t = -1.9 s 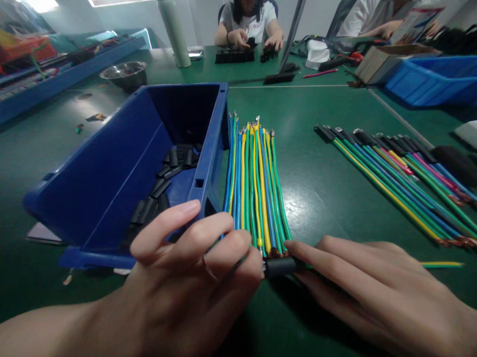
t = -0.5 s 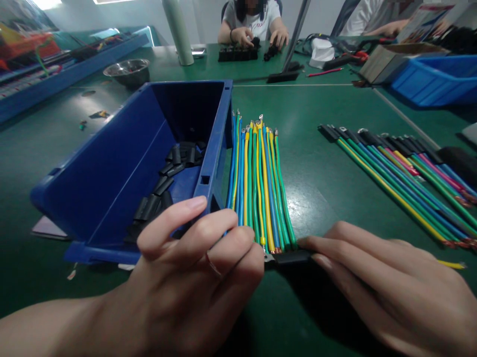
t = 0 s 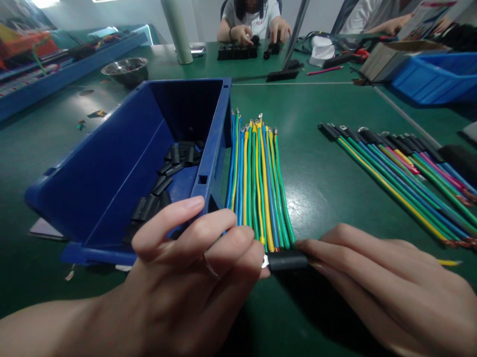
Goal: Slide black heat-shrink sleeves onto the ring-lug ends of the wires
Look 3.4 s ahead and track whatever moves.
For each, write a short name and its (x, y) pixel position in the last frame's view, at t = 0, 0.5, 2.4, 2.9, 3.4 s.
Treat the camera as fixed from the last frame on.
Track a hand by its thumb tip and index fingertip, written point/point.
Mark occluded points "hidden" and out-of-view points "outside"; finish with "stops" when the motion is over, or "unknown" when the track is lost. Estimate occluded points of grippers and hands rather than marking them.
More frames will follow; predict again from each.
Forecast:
green-yellow wire with black sleeve: (352, 261) (352, 262) (344, 266) (342, 264) (336, 263)
right hand: (322, 263)/(296, 251) (323, 264)/(298, 256) (306, 269)/(324, 282) unknown

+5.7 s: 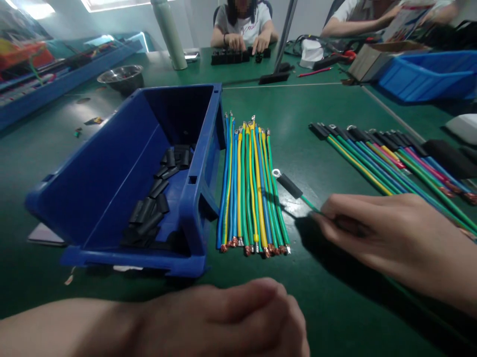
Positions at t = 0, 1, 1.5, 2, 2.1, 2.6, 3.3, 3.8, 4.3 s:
green-yellow wire with black sleeve: (339, 230) (327, 220) (326, 216) (326, 208) (325, 196) (320, 182) (332, 176) (346, 173) (352, 170)
left hand: (273, 356)/(291, 339) (308, 306)/(304, 275) (312, 303)/(304, 276) (318, 295)/(305, 277) (318, 293)/(304, 275) (318, 297)/(303, 278) (310, 297)/(302, 277) stops
right hand: (314, 217)/(337, 238) (302, 181)/(323, 197) (312, 217)/(343, 229) (312, 204)/(338, 223) (314, 197)/(337, 214) (316, 196)/(336, 209) (329, 187)/(323, 188) (340, 180)/(346, 192) (346, 176)/(358, 194)

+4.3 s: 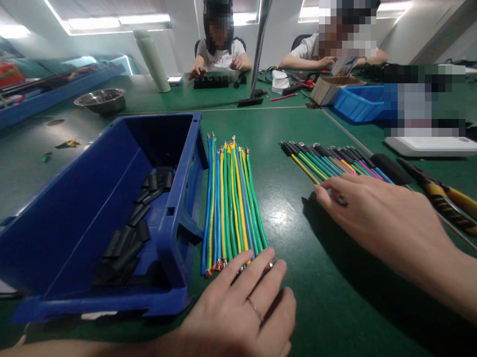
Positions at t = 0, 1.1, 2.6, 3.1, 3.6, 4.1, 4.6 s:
green-yellow ring-lug wire: (255, 201) (255, 201) (255, 201) (256, 203) (261, 201) (269, 196) hidden
right hand: (316, 189)/(329, 204) (282, 234)/(280, 243) (265, 268)/(271, 280) (272, 264)/(274, 281) (291, 256)/(287, 267) (292, 222)/(301, 245) unknown

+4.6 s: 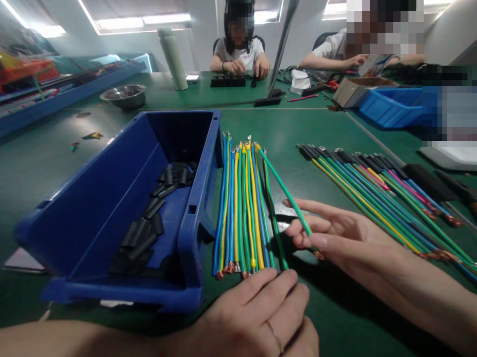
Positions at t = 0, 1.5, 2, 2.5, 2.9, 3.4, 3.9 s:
green-yellow ring-lug wire: hidden hidden (378, 155) (283, 246) (290, 260) (287, 277) (296, 283)
left hand: (297, 319)/(299, 314) (293, 326)/(300, 315) (300, 325)/(305, 317) (302, 331)/(309, 321) (306, 331)/(311, 318) (311, 337)/(311, 326) (312, 340)/(310, 330)

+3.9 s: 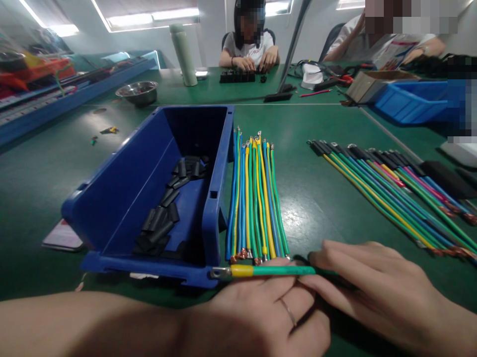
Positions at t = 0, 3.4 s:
green-yellow ring-lug wire: (307, 270) (349, 263)
dark blue plastic bin: (162, 193) (124, 185)
left hand: (322, 322)/(319, 314) (172, 284)/(190, 289)
right hand: (306, 275)/(323, 286) (317, 260)/(337, 281)

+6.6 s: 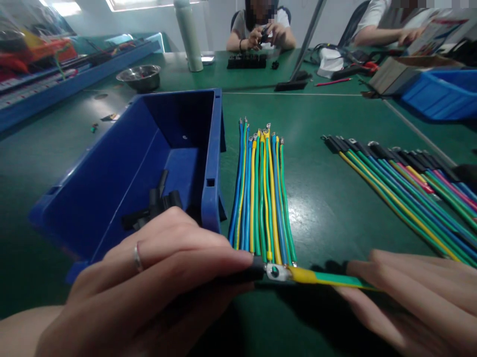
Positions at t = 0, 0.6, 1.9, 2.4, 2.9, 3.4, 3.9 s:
green-yellow ring-lug wire: (373, 287) (369, 290) (370, 299) (366, 278) (364, 280) (363, 282) (365, 288)
black heat-shrink sleeve: (244, 271) (247, 277) (275, 285) (278, 264) (276, 263) (279, 267) (283, 277)
left hand: (226, 277)/(253, 260) (225, 273)/(251, 274) (246, 297)/(250, 268) (225, 258)/(244, 246) (227, 261)/(249, 252) (225, 262)/(252, 257) (233, 268)/(259, 269)
right hand: (336, 275)/(353, 299) (336, 278)/(366, 322) unknown

